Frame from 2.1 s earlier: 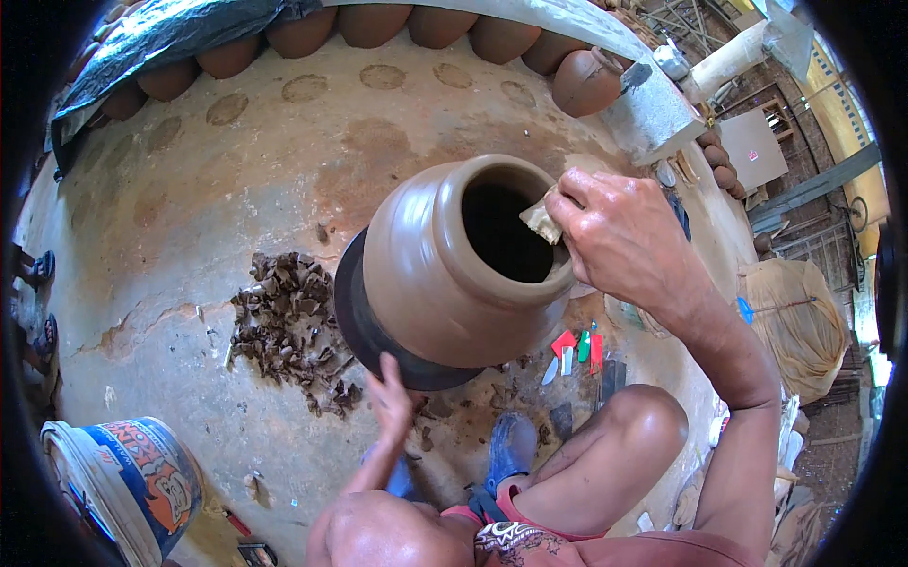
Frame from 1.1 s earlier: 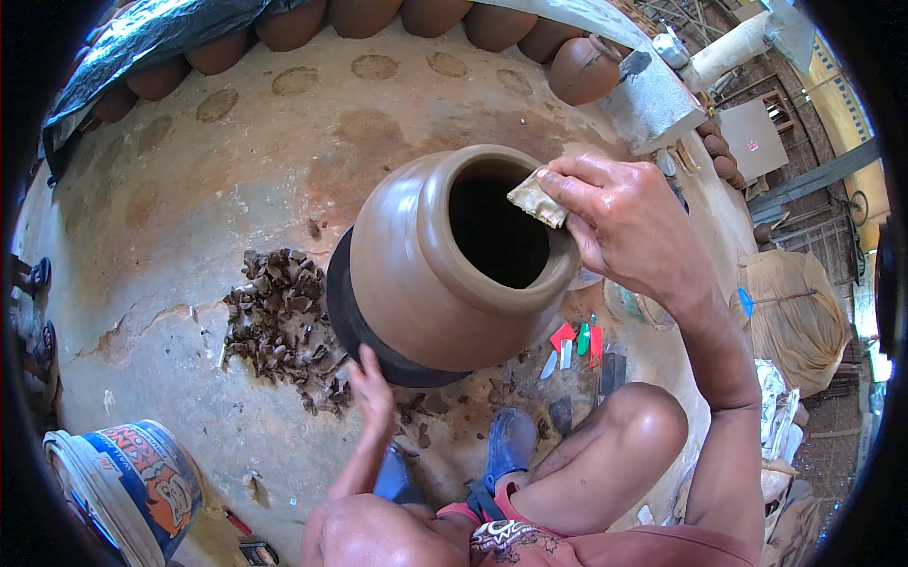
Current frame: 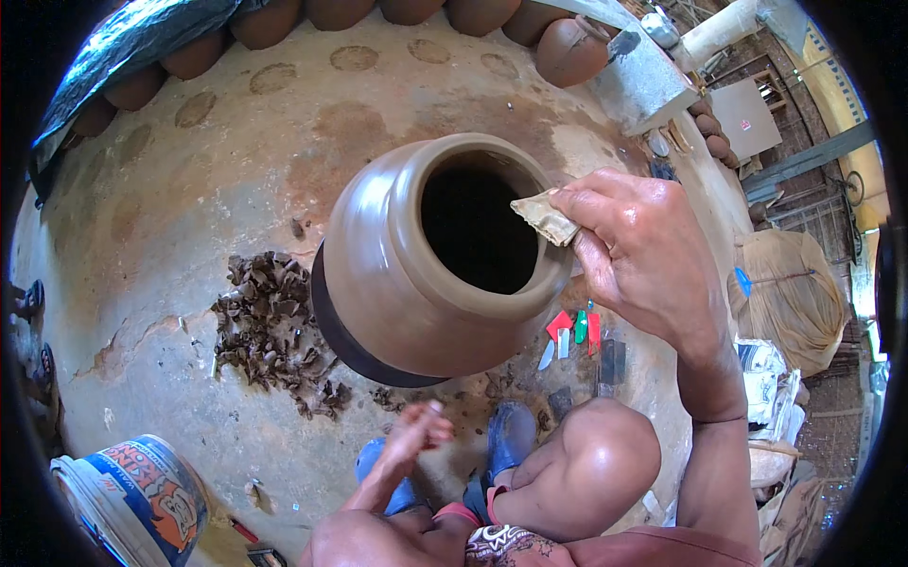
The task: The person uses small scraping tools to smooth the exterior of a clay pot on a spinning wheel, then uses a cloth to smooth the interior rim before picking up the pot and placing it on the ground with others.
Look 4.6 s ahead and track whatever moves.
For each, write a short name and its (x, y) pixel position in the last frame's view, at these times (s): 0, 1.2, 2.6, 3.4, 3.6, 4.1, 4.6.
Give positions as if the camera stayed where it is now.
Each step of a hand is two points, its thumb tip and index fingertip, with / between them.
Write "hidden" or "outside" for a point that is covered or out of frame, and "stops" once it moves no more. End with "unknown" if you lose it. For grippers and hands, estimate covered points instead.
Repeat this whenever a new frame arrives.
large wet clay pot: (445, 255) (411, 275) (429, 257) (397, 252) (393, 249) (387, 249) (369, 242)
black pottery wheel: (355, 352) hidden (359, 360) (400, 375) (406, 375) (414, 374) (400, 376)
small folded beige cloth: (546, 217) (545, 245) (518, 221) (539, 202) (535, 220) (519, 248) (466, 281)
left hand: (424, 394)/(431, 405) (363, 371)/(376, 375) (432, 407)/(438, 422) (326, 342)/(340, 349) (406, 380)/(412, 395) (383, 369)/(394, 380) (365, 359)/(368, 363)
right hand: (585, 233)/(579, 221) (595, 255)/(581, 211) (579, 230)/(572, 212) (566, 224)/(565, 193) (562, 244)/(569, 209) (565, 283)/(575, 241) (549, 321)/(557, 271)

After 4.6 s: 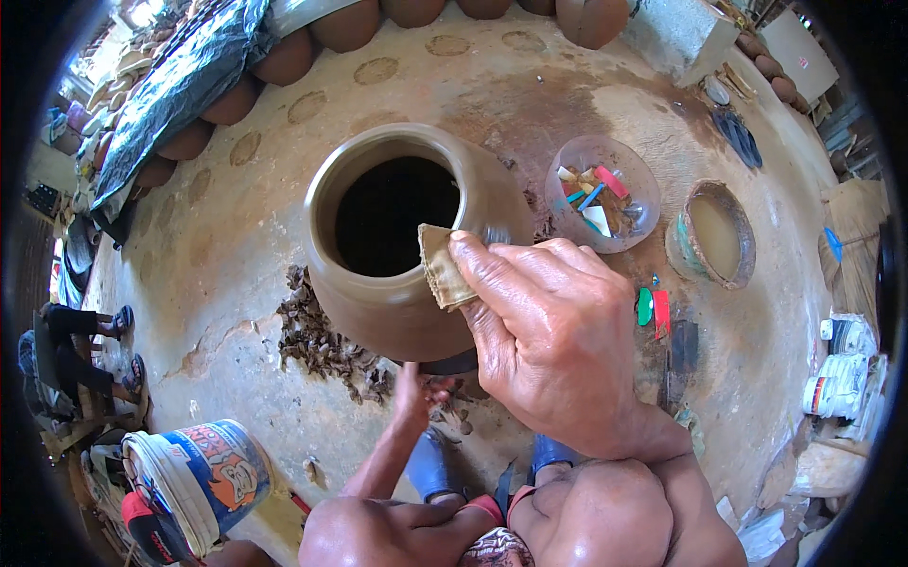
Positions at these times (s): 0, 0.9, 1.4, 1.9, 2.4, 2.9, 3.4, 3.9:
large wet clay pot: (411, 238) (406, 248) (394, 251) (422, 237) (439, 242) (484, 269) (496, 297) (463, 318)
black pottery wheel: (451, 364) (489, 347) (444, 368) (442, 363) (458, 361) (415, 316) (379, 277) hidden
small folded beige cloth: (444, 266) (598, 307) (634, 318) stops
left hand: (412, 349)/(422, 353) (351, 290)/(360, 281) (417, 355)/(425, 360) (378, 318)/(380, 314) (378, 316)/(376, 312) (368, 246)/(372, 251) (458, 399)/(465, 401) (382, 402)/(384, 402)
right hand: (484, 302)/(468, 246) (621, 290)/(625, 287) (498, 318)/(492, 214) (479, 365)/(502, 236) (464, 379)/(498, 265) (534, 169)/(450, 163) (566, 289)/(499, 238) (448, 401)/(441, 292)

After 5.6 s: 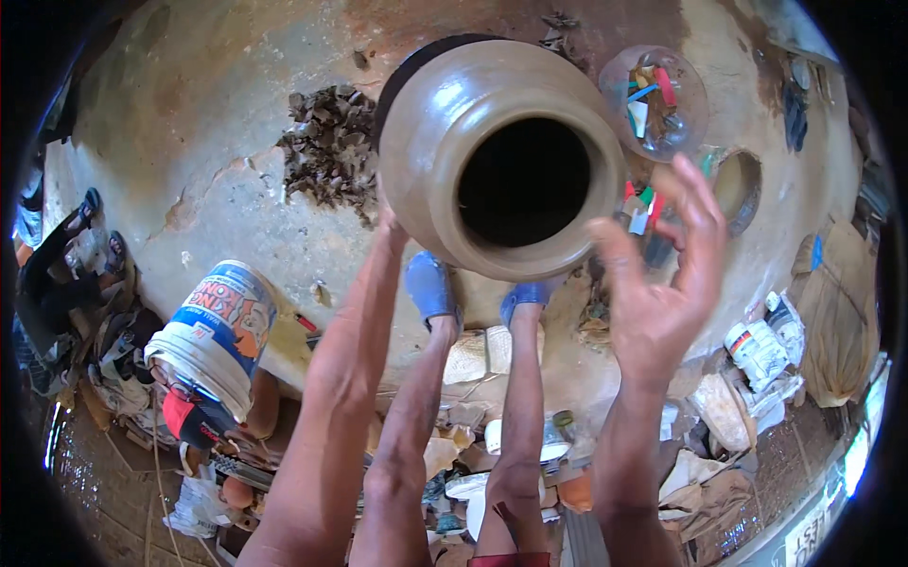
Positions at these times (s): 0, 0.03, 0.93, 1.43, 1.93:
large wet clay pot: (499, 159) (499, 157) (516, 154) (526, 146) (550, 153)
black pottery wheel: (404, 74) (403, 70) (411, 74) (411, 89) (425, 87)
left hand: (399, 164)/(410, 157) (399, 159)/(410, 152) (401, 121)/(392, 115) (399, 136)/(388, 135) (408, 148)/(404, 146)
right hand: (583, 229)/(661, 166) (574, 234)/(665, 161) (478, 61)/(473, 19) (471, 229)/(513, 25) (678, 145)/(678, 132)

